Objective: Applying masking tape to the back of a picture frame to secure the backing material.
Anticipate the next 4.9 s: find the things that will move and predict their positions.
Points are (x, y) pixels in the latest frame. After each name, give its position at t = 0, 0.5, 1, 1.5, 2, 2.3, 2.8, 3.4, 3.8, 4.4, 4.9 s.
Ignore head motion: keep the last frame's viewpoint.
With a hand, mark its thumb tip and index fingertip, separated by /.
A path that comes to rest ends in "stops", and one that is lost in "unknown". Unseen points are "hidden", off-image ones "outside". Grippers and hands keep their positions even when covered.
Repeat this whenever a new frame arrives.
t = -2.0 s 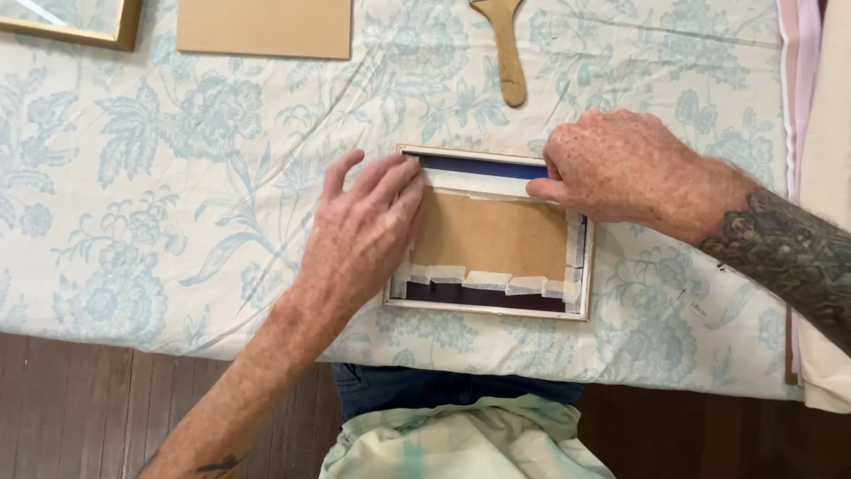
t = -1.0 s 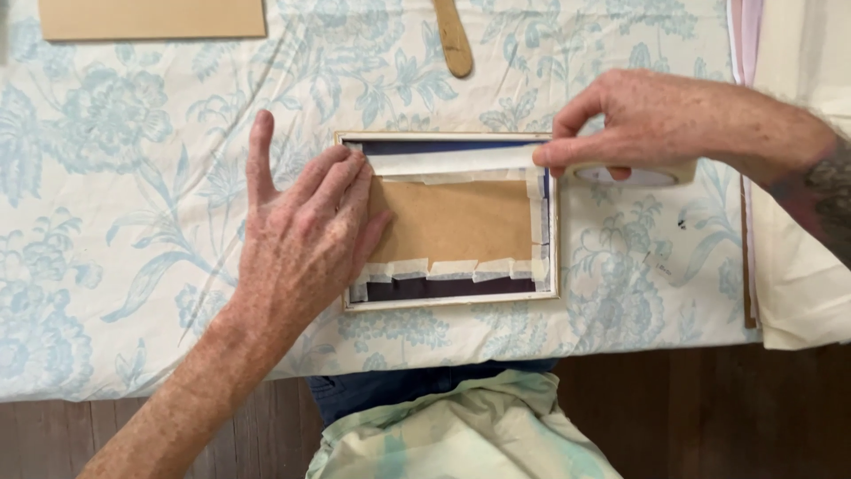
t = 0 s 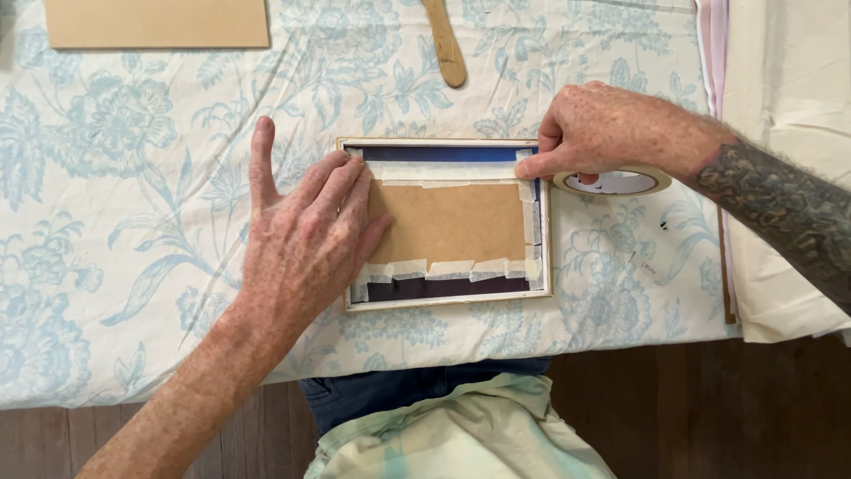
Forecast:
small picture frame with taped backing: (445, 222) (445, 222) (445, 222) (445, 222) (445, 222) (445, 222) (445, 222) (445, 222) (446, 224) (419, 257) (425, 265)
roll of masking tape: (612, 178) (613, 176) (610, 177) (608, 174) (612, 188) (604, 187) (626, 189) (656, 193) (648, 201) (621, 205) (556, 246)
left hand: (388, 202)/(360, 171) (388, 201)/(359, 168) (422, 233)/(377, 159) (526, 224)/(498, 164) (526, 242)/(517, 162) (524, 241)/(518, 159) (523, 239)/(517, 157) (542, 259)/(528, 160) (428, 170)/(453, 115) (341, 292)/(326, 242) (509, 233)/(504, 209)
right hand: (516, 174)/(560, 181) (518, 172)/(564, 180) (517, 173)/(561, 180) (518, 169)/(564, 180) (530, 175)/(551, 177) (521, 172)/(538, 168) (521, 165)/(542, 169) (610, 167)/(620, 165) (614, 169)/(625, 168) (603, 178)/(581, 166) (512, 241)/(505, 219)

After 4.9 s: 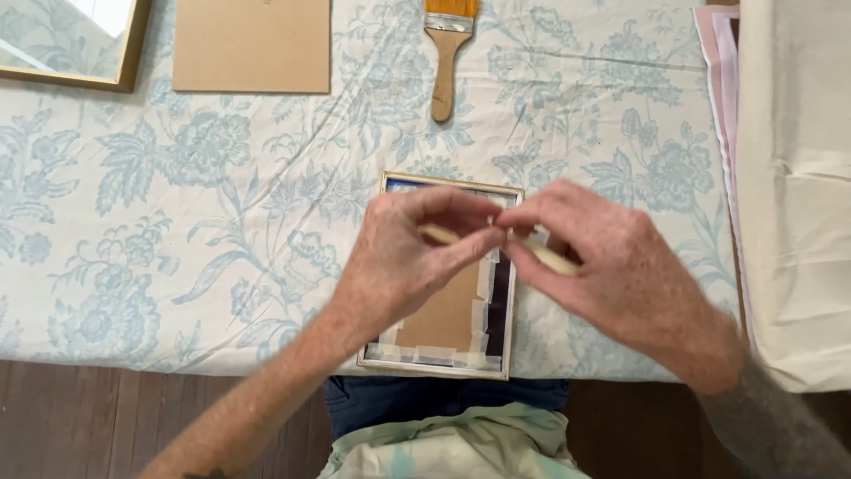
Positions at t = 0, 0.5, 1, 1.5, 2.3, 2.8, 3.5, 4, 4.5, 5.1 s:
roll of masking tape: (548, 255) (553, 218) (575, 246) (566, 239) (567, 228) (567, 226) (568, 224) (574, 224) (574, 224) (578, 217)
left hand: (503, 238)/(503, 220) (506, 189)/(515, 181) (449, 195)/(450, 197) (426, 191)/(425, 194) (402, 195)/(406, 176) (405, 194)/(410, 177) (405, 225)/(420, 201) (450, 263)/(417, 200) stops
right hand: (511, 249)/(505, 230) (539, 208)/(526, 173) (551, 217)/(531, 201) (512, 213)/(541, 221) (490, 208)/(531, 221) (488, 210)/(530, 220) (493, 207)/(518, 214) (492, 211)/(527, 216) (493, 211)/(534, 217) (500, 211)/(537, 213)

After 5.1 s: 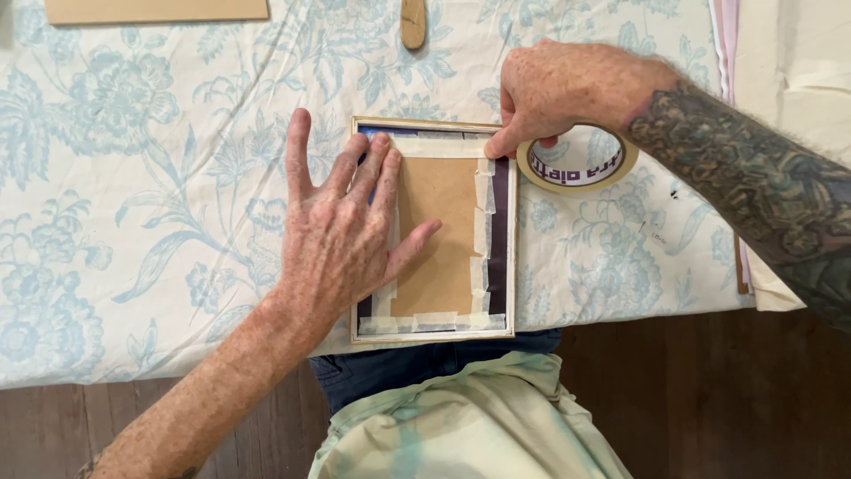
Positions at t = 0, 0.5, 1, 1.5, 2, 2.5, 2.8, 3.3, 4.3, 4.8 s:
small picture frame with taped backing: (433, 230) (433, 230) (433, 230) (433, 230) (433, 230) (433, 230) (433, 230) (433, 230) (433, 230) (413, 222)
roll of masking tape: (577, 153) (573, 149) (567, 152) (565, 165) (576, 166) (567, 165) (562, 165) (553, 165) (656, 210) (653, 238)
left hand: (443, 217)/(392, 148) (453, 222)/(389, 142) (486, 217)/(400, 146) (512, 226)/(482, 138) (517, 233)/(470, 149) (513, 231)/(481, 136) (511, 226)/(482, 139) (515, 231)/(482, 138) (534, 253)/(501, 142) (336, 138)/(338, 131)
right hand: (488, 154)/(529, 153) (484, 161)/(533, 147) (485, 154)/(530, 147) (473, 154)/(534, 159) (508, 140)/(523, 152) (496, 149)/(509, 147) (485, 146)/(509, 143) (507, 149)/(529, 161) (598, 186)/(602, 180) (628, 226)/(622, 208)

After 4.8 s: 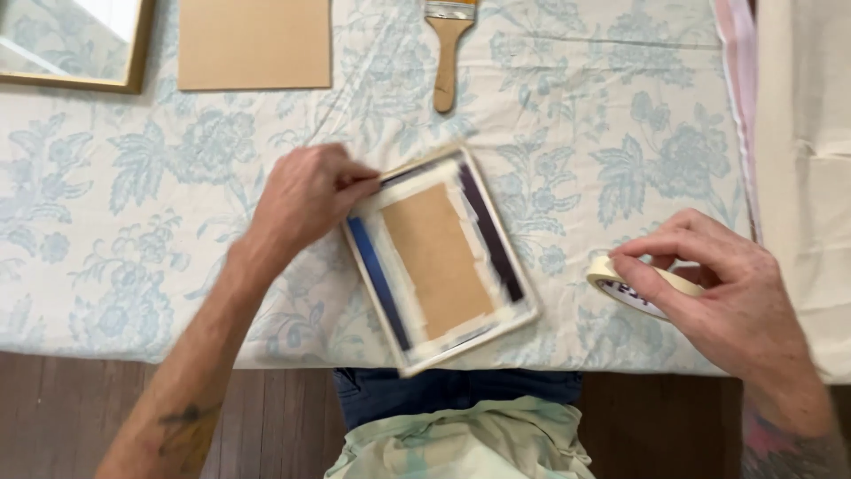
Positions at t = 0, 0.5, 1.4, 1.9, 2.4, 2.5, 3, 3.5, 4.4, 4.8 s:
small picture frame with taped backing: (437, 257) (448, 227) (479, 245) stops
roll of masking tape: (644, 286) (646, 278) (690, 286) (699, 294) (626, 300) (618, 297) (604, 247) (556, 232) (627, 229) (602, 208)
left hand: (377, 181)/(380, 176) (384, 294)/(357, 237) (498, 317)/(544, 270) (549, 304)/(582, 265) (587, 311)/(571, 278) (579, 300)/(570, 266) (551, 208)/(562, 170) (521, 231)/(506, 175) (444, 194)/(442, 196) (420, 193)/(416, 195)
right hand: (621, 273)/(616, 256) (626, 252)/(622, 241) (659, 273)/(664, 260) (662, 278)/(666, 267) (574, 300)/(562, 268) (572, 291)/(559, 264) (542, 246)/(566, 186) (538, 220)/(539, 191) (584, 236)/(560, 215) (564, 219)/(575, 227)

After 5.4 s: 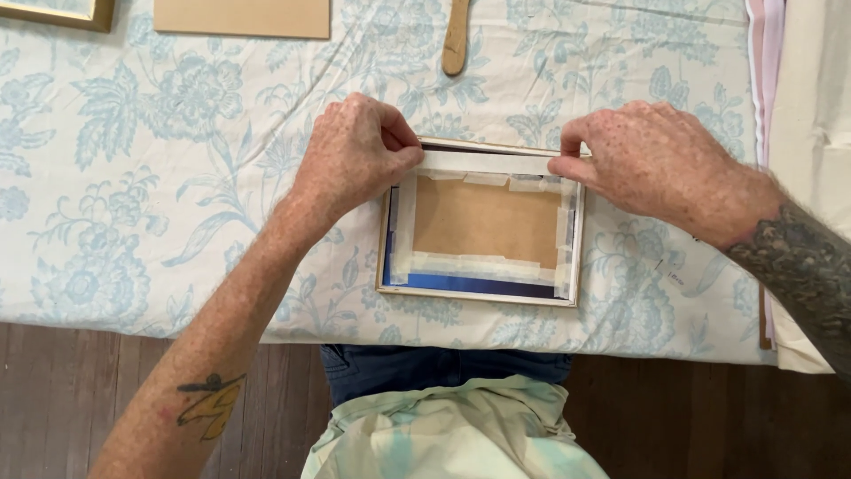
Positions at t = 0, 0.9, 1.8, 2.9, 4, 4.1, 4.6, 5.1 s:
left hand: (406, 152)/(417, 156) (398, 153)/(409, 160) (396, 154)/(410, 161) (432, 215)/(417, 165) (467, 238)/(421, 161) stops
right hand: (549, 166)/(577, 165) (542, 171)/(580, 179) (542, 171)/(575, 174) (544, 171)/(574, 173) (603, 186)/(598, 199) (602, 176)/(613, 201) (581, 182)/(628, 210) (570, 186)/(619, 207)

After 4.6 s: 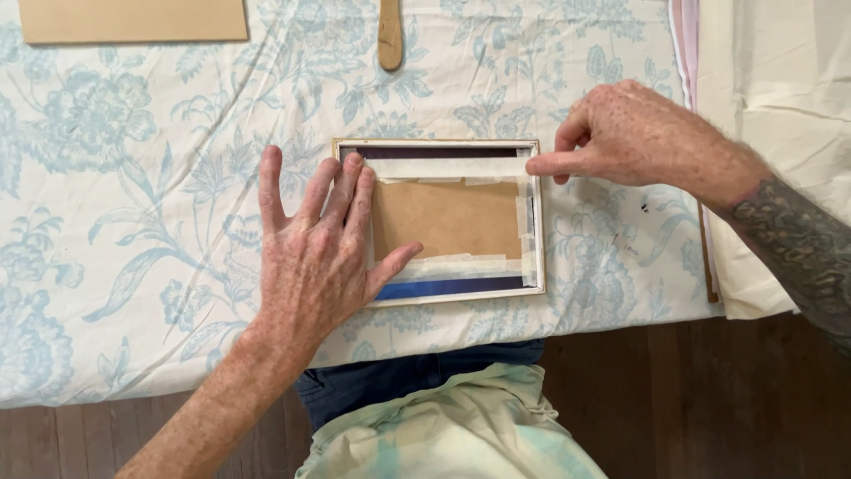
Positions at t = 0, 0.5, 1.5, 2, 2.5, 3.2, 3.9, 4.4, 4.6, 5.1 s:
left hand: (424, 241)/(364, 167) (427, 243)/(361, 165) (425, 245)/(363, 168) (456, 246)/(379, 167) (535, 232)/(497, 163) (426, 235)/(374, 174) (408, 222)/(372, 199) (466, 218)/(462, 182) (525, 246)/(499, 172) (532, 244)/(512, 163)
right hand: (529, 169)/(576, 191) (519, 173)/(567, 189) (516, 177)/(563, 187) (515, 174)/(552, 177) (511, 170)/(557, 174) (514, 172)/(564, 179) (515, 174)/(553, 177) (519, 171)/(574, 166) (515, 171)/(568, 175) (523, 172)/(551, 177)

